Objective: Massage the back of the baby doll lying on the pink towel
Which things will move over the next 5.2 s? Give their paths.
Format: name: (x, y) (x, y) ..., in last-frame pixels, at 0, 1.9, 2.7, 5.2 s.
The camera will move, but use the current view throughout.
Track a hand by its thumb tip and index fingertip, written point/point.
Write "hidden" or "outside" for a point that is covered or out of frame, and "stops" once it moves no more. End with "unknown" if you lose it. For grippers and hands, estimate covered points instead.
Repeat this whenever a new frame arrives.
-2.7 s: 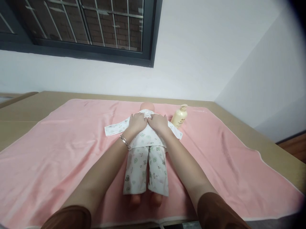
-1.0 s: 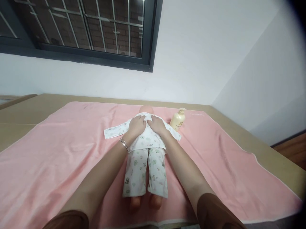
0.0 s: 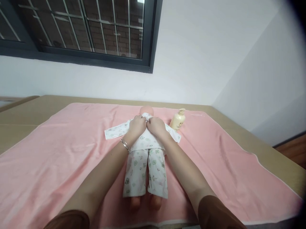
right hand: (149, 121)/(149, 124) (146, 118)/(148, 111) (141, 122)/(144, 116) unknown

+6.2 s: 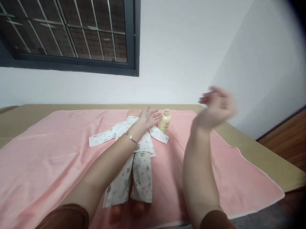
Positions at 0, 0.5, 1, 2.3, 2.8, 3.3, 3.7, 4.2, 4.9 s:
left hand: (149, 107)/(157, 109) (153, 111)/(162, 114) (143, 118)/(152, 123) (111, 111)/(123, 106) (96, 105)/(112, 99) (110, 120)/(125, 109) (99, 107)/(119, 102) (109, 107)/(120, 106) (123, 119)/(128, 118)

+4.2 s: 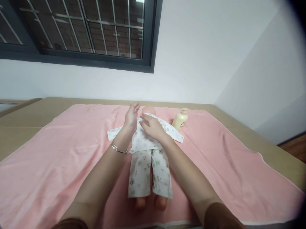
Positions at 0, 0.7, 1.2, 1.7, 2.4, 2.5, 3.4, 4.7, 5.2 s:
left hand: (130, 102)/(138, 101) (140, 114)/(144, 113) (142, 116)/(146, 118) (145, 121)/(144, 117) (145, 120)/(144, 120) (145, 120)/(145, 121) (146, 122)/(145, 119) stops
right hand: (139, 122)/(137, 116) (144, 125)/(140, 119) (143, 124)/(140, 120) (147, 121)/(154, 121) (149, 120)/(153, 119) (149, 121)/(152, 120) (150, 121)/(152, 122) (151, 120)/(154, 116) (151, 120)/(154, 119)

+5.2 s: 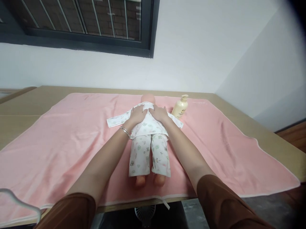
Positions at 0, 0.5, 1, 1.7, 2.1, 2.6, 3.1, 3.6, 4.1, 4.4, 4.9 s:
left hand: (146, 109)/(144, 105) (146, 109)/(144, 105) (147, 109)/(147, 109) (147, 109)/(146, 108) (147, 110)/(143, 105) (146, 110)/(148, 109) (146, 109)/(144, 105) (147, 109)/(145, 106) (146, 109)/(145, 105) (147, 110)/(146, 112) (145, 109)/(143, 105)
right hand: (150, 108)/(153, 108) (150, 108)/(152, 107) (150, 108)/(151, 109) (151, 107)/(152, 107) (150, 107)/(152, 107) (149, 109)/(149, 111) (150, 108)/(151, 107) (150, 108)/(151, 108) (150, 107)/(151, 107) (150, 110)/(149, 113) (146, 109)/(149, 108)

